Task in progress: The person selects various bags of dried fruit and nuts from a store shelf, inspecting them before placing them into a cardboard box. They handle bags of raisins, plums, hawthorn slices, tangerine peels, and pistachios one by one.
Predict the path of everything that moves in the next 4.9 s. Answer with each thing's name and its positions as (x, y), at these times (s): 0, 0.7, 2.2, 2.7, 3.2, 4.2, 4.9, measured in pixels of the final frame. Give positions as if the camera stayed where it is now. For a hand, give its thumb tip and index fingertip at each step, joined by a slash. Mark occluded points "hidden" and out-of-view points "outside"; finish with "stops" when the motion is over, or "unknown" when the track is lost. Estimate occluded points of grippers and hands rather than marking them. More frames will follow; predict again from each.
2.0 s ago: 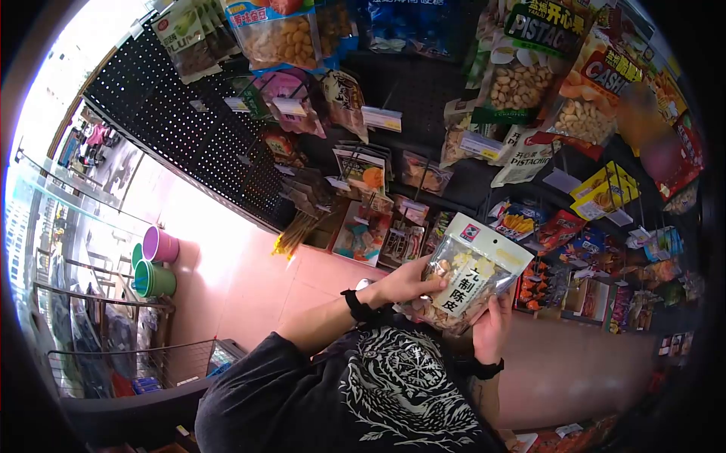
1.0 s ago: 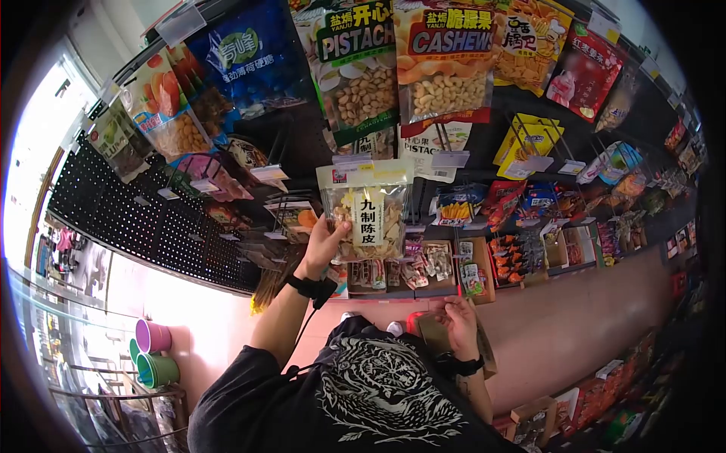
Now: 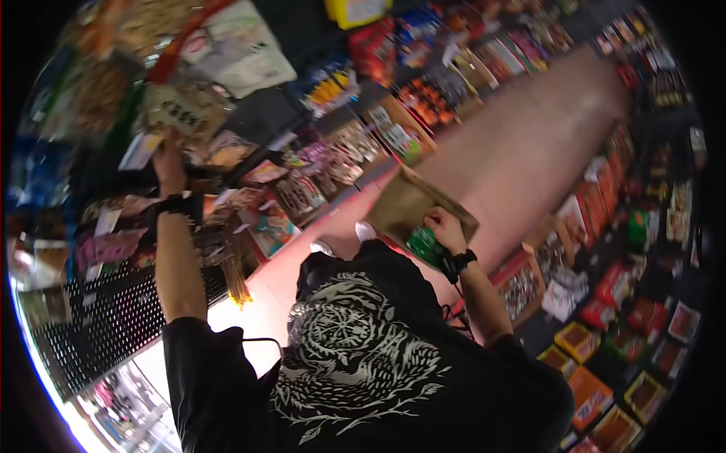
green bag of red dates: (424, 243) (426, 245) (156, 244) (155, 235) (140, 224) (140, 231) (141, 220)
left hand: (168, 130)/(174, 130) (283, 239)/(283, 233) (149, 258)/(147, 243) (152, 245)/(149, 230) (136, 234)/(134, 223) (135, 238)/(135, 226) (138, 235)/(141, 222)
right hand: (428, 220)/(428, 214) (446, 239)/(447, 241) (188, 270)/(182, 238) (219, 277)/(217, 254) (228, 286)/(225, 264) (238, 285)/(236, 264) (242, 285)/(242, 265)

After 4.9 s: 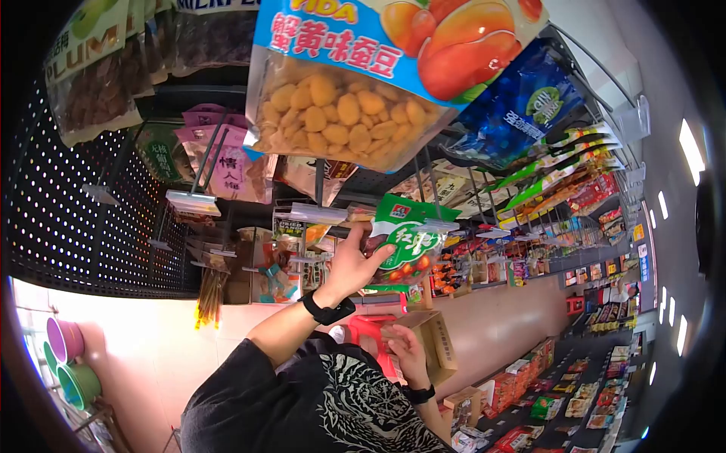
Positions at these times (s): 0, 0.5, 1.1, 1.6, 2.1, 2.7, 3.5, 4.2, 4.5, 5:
green bag of red dates: (406, 241) (407, 237) (385, 156) (394, 167) stops
left hand: (391, 248)/(373, 230) (393, 246)/(375, 230) (369, 178)/(354, 162) (322, 357)/(322, 356) (362, 400)/(360, 393) (334, 397)/(332, 396) (348, 388)/(347, 378) (333, 389)/(330, 386) (358, 403)/(363, 397) (339, 382)/(331, 378)
right hand: (390, 342)/(394, 327) (390, 341)/(393, 326) (405, 352)/(407, 340) (442, 365)/(442, 361) (423, 378)/(420, 378) (418, 376)/(416, 377) (419, 370)/(418, 365) (414, 367)/(414, 362) (420, 367)/(420, 362) (419, 371)/(417, 368)

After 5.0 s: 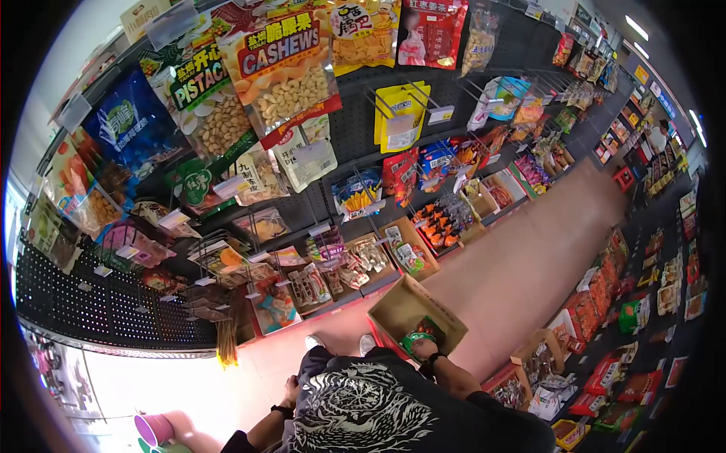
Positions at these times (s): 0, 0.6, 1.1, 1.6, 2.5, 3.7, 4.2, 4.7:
green bag of red dates: (420, 339) (419, 339) (420, 339) (420, 339) (417, 344) (415, 341) (289, 317) (233, 259)
left hand: (305, 379)/(300, 377) (301, 396)/(308, 387) (305, 396)/(308, 384) (309, 380)/(301, 377) (307, 393)/(303, 389) (302, 354)/(303, 350) (251, 317)/(251, 306) (187, 251)/(193, 245)
right hand: (411, 347)/(412, 344) (409, 349)/(409, 346) (407, 347)/(409, 345) (407, 347)/(408, 345) (417, 359)/(412, 349) (423, 343)/(422, 334) (280, 317)/(279, 306) (226, 280)/(231, 266)

